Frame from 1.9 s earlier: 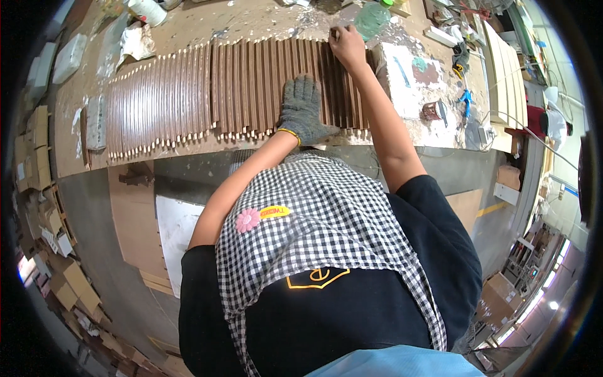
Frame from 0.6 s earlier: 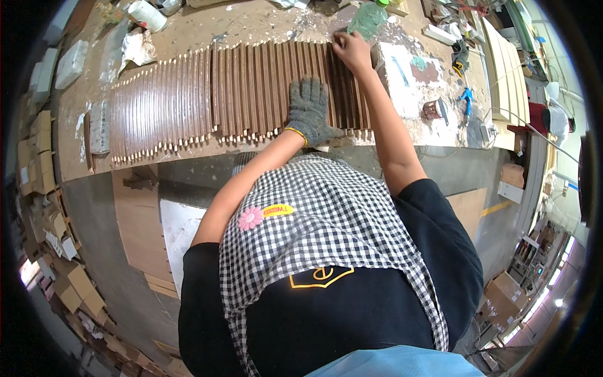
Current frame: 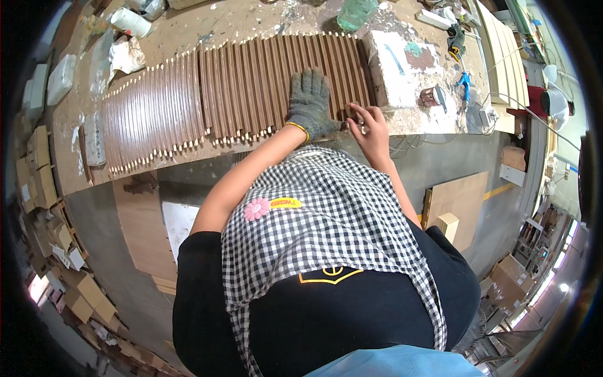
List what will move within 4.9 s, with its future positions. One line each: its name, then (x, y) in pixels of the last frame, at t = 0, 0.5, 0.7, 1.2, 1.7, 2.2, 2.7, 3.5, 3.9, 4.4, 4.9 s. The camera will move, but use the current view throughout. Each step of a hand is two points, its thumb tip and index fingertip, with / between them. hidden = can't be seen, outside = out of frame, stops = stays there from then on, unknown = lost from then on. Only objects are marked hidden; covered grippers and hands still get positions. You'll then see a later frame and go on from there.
small sanding block: (354, 117) (335, 26) (338, 56) (361, 123) (344, 34) (357, 111) (407, 116) (337, 85) (359, 109) (384, 141) (370, 119)
brown wooden slat with dowel ends: hidden hidden hidden hidden (341, 49) (342, 52) (330, 59) (330, 87) (339, 95) (352, 106) hidden
right hand: (351, 122)/(353, 107) (335, 30)/(333, 18) (338, 61)/(334, 47) (359, 132)/(362, 115) (343, 39)/(342, 28) (356, 119)/(357, 103) (403, 124)/(412, 113) (338, 91)/(339, 73) (343, 53)/(345, 38) (380, 147)/(393, 137) (368, 126)/(379, 117)

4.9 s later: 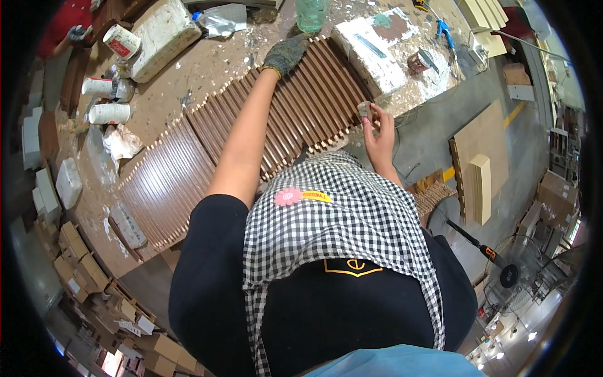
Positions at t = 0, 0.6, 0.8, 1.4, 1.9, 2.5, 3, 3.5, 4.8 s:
small sanding block: (365, 111) (361, 97) (360, 92) (356, 79) (366, 86) (379, 94) hidden hidden (396, 114)
left hand: (308, 42)/(307, 35) (308, 44)/(302, 28) (308, 43)/(300, 26) (310, 44)/(306, 26) (307, 41)/(302, 23) (326, 38)/(322, 17) (326, 36)/(318, 14) (318, 30)/(319, 13) (311, 33)/(319, 15)
right hand: (365, 120)/(372, 106) (316, 43)/(311, 30) (323, 58)/(320, 43) (360, 92)/(359, 73) (339, 56)/(335, 42) (376, 103)/(385, 91) (361, 84)/(366, 68) (324, 38)/(325, 34) (395, 122)/(398, 107)

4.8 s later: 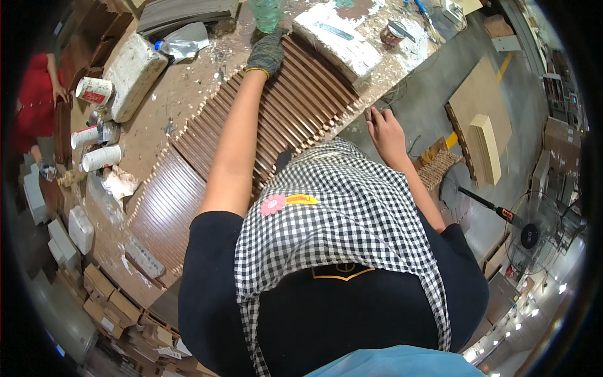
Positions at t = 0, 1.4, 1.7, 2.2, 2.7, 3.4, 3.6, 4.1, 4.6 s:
small sanding block: (368, 114) (330, 85) (294, 56) (326, 82) (293, 69) (264, 62) (320, 103) (339, 12) (356, 40)
left hand: (276, 46)/(282, 26) (292, 150)/(281, 128) (295, 147)/(284, 125) (296, 146)/(284, 123) (289, 147)/(267, 128) (321, 118)/(289, 116) (319, 119)/(289, 114) (270, 94)/(247, 84) (249, 42)/(231, 38)
right hand: (368, 122)/(370, 107) (339, 94)/(333, 77) (305, 60)/(292, 48) (336, 89)/(326, 72) (309, 73)/(290, 61) (274, 61)/(267, 57) (329, 104)/(312, 99) (339, 5)/(340, 3) (350, 41)/(347, 36)

